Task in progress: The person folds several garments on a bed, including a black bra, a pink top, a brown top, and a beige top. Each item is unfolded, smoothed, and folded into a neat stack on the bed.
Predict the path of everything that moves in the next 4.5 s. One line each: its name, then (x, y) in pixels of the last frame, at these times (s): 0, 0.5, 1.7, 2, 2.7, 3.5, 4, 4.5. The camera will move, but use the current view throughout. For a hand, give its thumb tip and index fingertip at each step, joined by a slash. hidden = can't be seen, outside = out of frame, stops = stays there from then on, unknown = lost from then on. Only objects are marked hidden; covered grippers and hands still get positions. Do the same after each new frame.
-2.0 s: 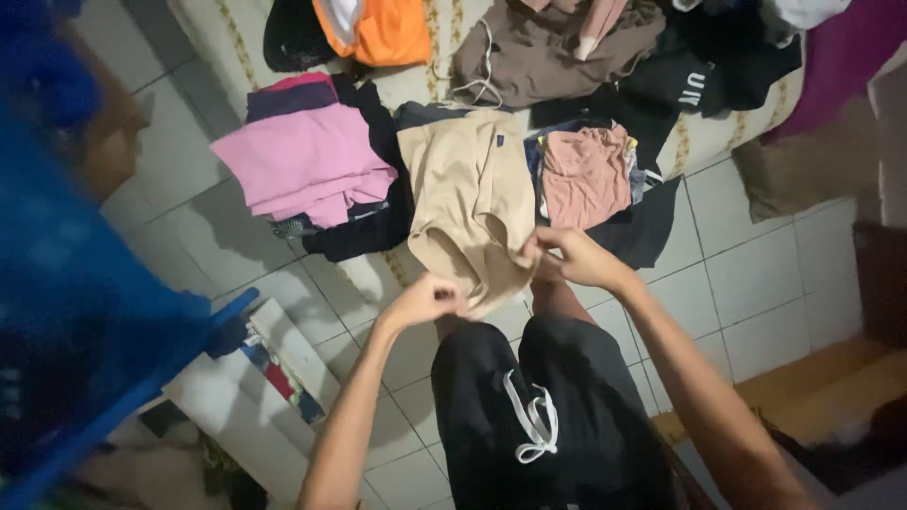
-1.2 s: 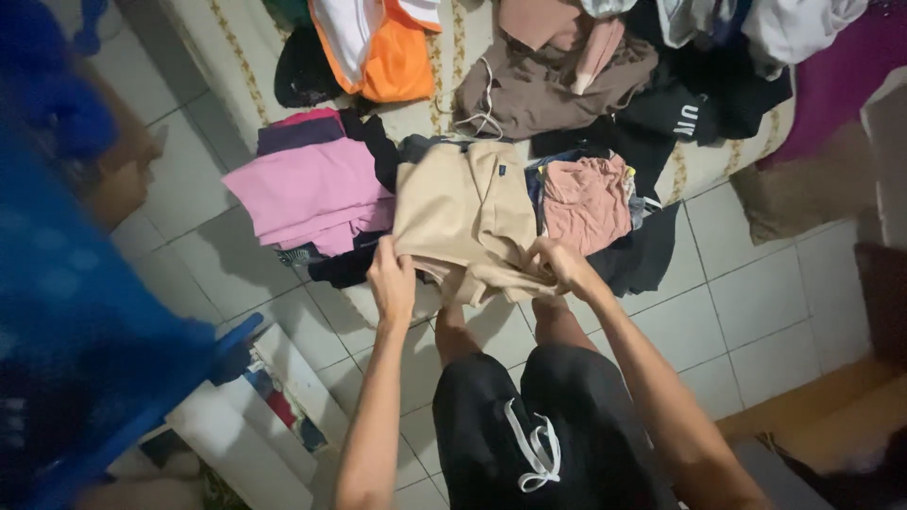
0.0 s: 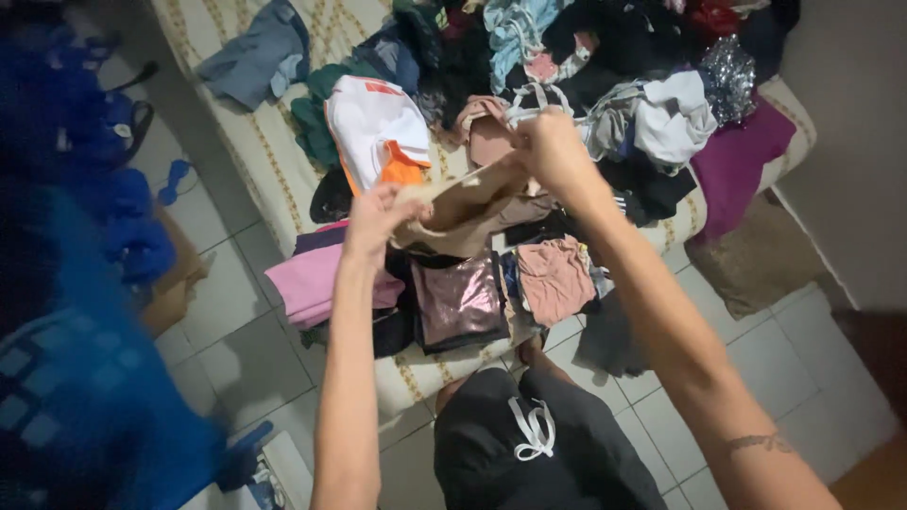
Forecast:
beige ribbed tank top: (468, 210) (465, 157) (448, 124) (441, 122) (447, 241) (460, 292) (458, 284) (460, 280)
left hand: (429, 204)/(418, 192) (390, 103)/(387, 51) (286, 18)/(318, 39) (306, 17)/(333, 16) (409, 294)/(436, 300) (440, 327)/(426, 312) (454, 319)/(458, 313) (473, 317)/(466, 300)
right hand: (511, 151)/(509, 140) (540, 94)/(554, 92) outside (544, 11)/outside (499, 298)/(488, 303) (505, 353)/(488, 354) (478, 307)/(473, 297) (485, 310)/(473, 301)

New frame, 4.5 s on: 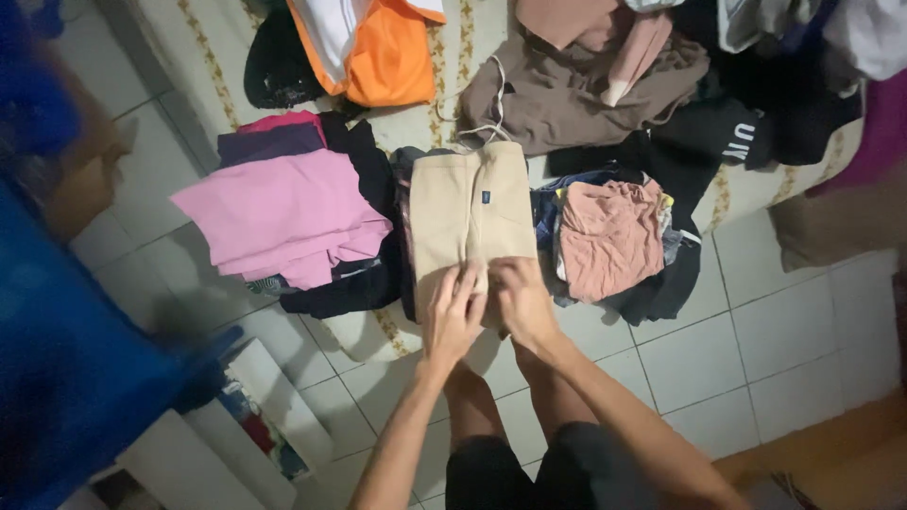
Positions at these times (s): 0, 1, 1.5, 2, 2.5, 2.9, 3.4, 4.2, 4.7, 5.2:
beige ribbed tank top: (472, 229) (471, 243) (470, 239) (476, 239) (479, 252) (476, 252) (474, 235) (472, 214) (466, 248) (469, 261)
left hand: (485, 295)/(478, 267) (481, 296)/(482, 292) (479, 298)/(478, 282) (400, 265)/(388, 261) (431, 325)/(403, 324) (431, 349)/(441, 326) (443, 319)/(475, 289) (421, 201)/(438, 222) (414, 287)/(422, 293) (427, 297)/(403, 279)
right hand: (504, 287)/(488, 269) (448, 158)/(471, 163) (480, 149)/(493, 127) (545, 221)/(557, 215) (531, 317)/(535, 305) (549, 338)/(514, 314) (531, 303)/(485, 294) (523, 209)/(508, 224) (532, 257)/(526, 264) (528, 292)/(540, 286)

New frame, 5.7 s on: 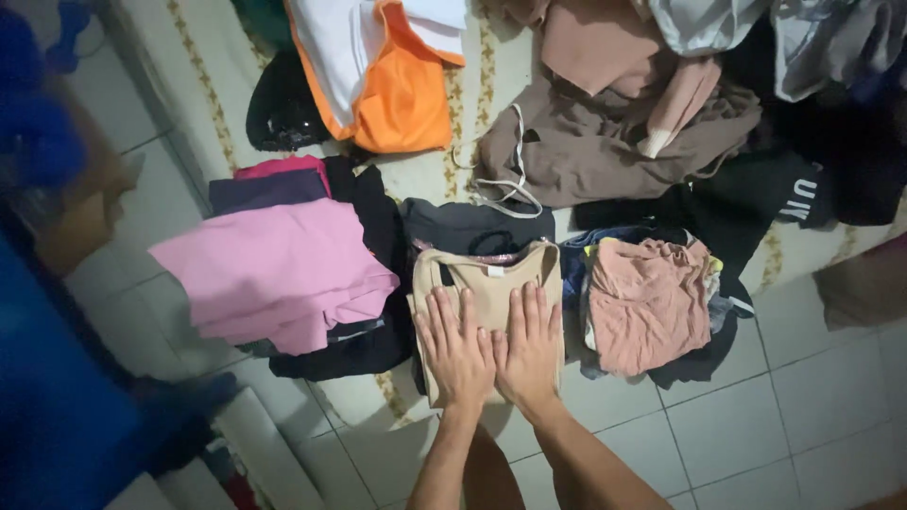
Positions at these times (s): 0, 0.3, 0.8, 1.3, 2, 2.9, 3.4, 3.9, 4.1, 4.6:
beige ribbed tank top: (486, 323) (487, 318) (487, 300) (487, 303) stops
left hand: (481, 329)/(467, 290) (486, 322)/(469, 285) (489, 304)/(472, 268) (493, 307)/(474, 273) (481, 286)/(475, 255) (445, 122)/(425, 59) outside unknown
right hand: (496, 329)/(513, 288) (500, 325)/(516, 287) (501, 308)/(513, 270) (503, 311)/(515, 272) (532, 216)/(545, 171) outside unknown

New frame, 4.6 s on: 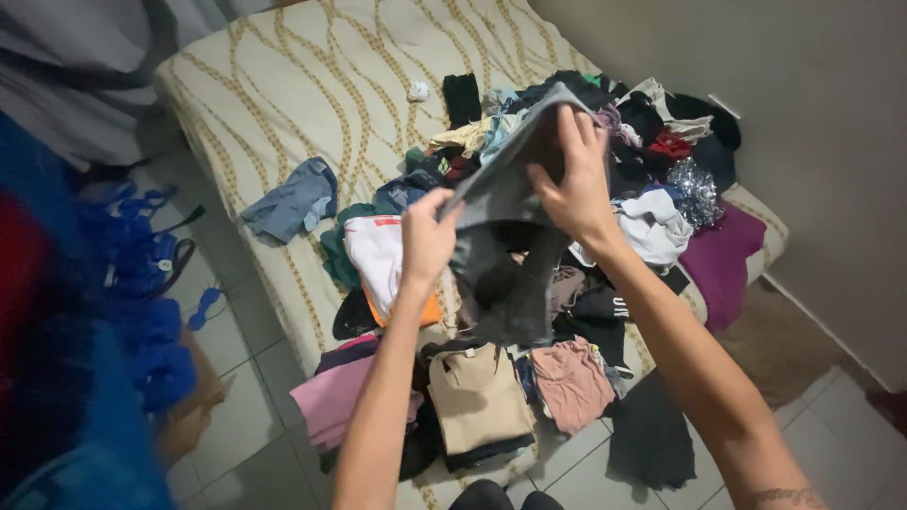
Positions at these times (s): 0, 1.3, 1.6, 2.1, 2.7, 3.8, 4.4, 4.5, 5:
gray top: (513, 227) (485, 242) (502, 290) (533, 256) (504, 250) (514, 249) (505, 259) (520, 258) (558, 253)
left hand: (456, 207)/(462, 202) (409, 184)/(408, 183) (490, 201)/(511, 186) (447, 263)/(458, 252) (372, 217)/(389, 213) (380, 209)/(386, 208) (378, 222)/(379, 210) (403, 255)/(394, 247) (408, 252)/(413, 244)
right hand: (525, 172)/(554, 105) (597, 173)/(597, 172) (503, 207)/(506, 222) (604, 142)/(591, 142) (686, 166)/(673, 167) (670, 165)/(656, 168) (664, 205)/(643, 194) (687, 200)/(675, 174) (708, 182)/(697, 168)

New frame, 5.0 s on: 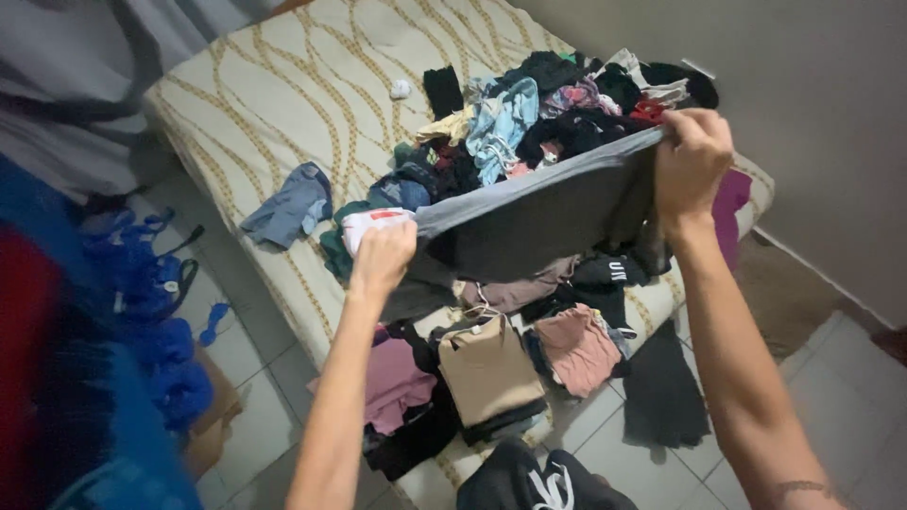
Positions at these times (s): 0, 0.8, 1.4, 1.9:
gray top: (541, 220) (490, 225) (480, 228) (486, 223)
left hand: (399, 238)/(403, 229) (347, 231)/(337, 197) (338, 190)/(359, 170) (348, 213)/(420, 238)
right hand: (673, 133)/(662, 121) (628, 184)/(619, 159) (620, 150)/(616, 135) (565, 158)/(571, 163)

